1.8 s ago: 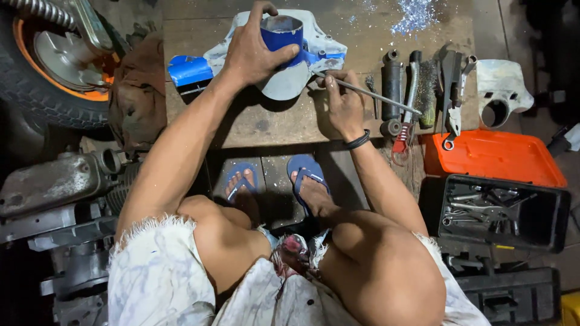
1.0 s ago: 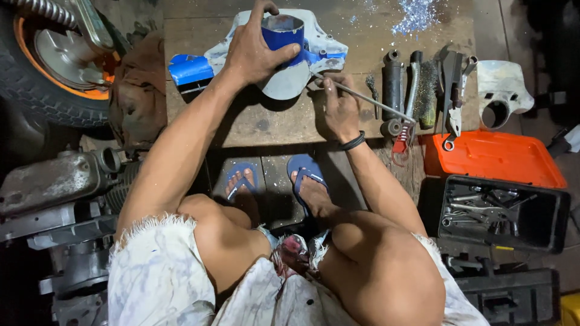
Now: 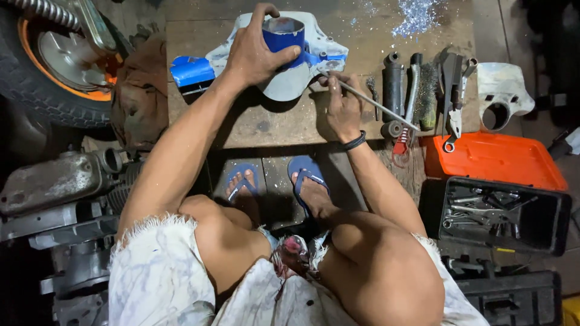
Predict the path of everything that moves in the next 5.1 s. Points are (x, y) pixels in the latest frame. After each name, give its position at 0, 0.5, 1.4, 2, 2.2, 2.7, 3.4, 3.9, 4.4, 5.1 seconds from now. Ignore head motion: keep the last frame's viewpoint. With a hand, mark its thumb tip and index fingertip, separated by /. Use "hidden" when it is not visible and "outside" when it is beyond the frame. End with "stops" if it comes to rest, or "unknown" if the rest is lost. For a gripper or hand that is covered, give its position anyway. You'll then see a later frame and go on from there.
long thin metal scraper rod: (370, 101) (373, 91) (372, 88) (376, 74) (370, 75) (358, 109) (348, 116) (339, 89) hidden hidden
left hand: (297, 50)/(278, 16) (297, 49)/(277, 17) (297, 49)/(277, 17) (298, 48)/(277, 17) (299, 51)/(277, 16) (297, 58)/(279, 19) (299, 50)/(277, 9) (304, 43)/(303, 16) (295, 98)/(308, 28) (267, 98)/(294, 46)
right hand: (333, 78)/(331, 76) (331, 75)/(328, 74) (326, 74)/(322, 73) (329, 71)/(326, 72) (321, 70)/(320, 71) (321, 84)/(322, 82) (341, 92)/(338, 79) (361, 75)/(357, 65) (329, 87)/(328, 67) (306, 104)/(301, 92)

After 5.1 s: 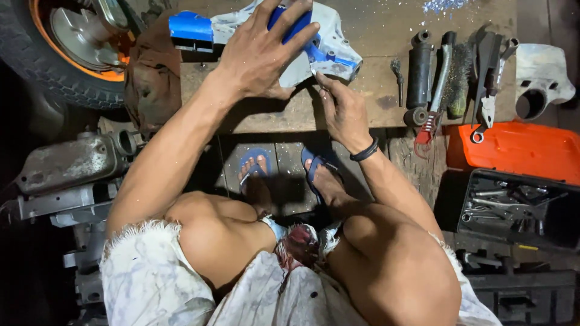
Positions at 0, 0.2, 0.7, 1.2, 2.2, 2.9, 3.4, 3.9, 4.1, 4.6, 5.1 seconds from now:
left hand: (281, 82)/(313, 25) (281, 86)/(312, 25) (282, 88)/(312, 30) (286, 93)/(312, 33) (287, 93)/(310, 34) (285, 90)/(310, 34) (285, 90)/(310, 33) (286, 90)/(311, 34) (288, 91)/(311, 34) (288, 91)/(312, 35) (287, 86)/(310, 35)

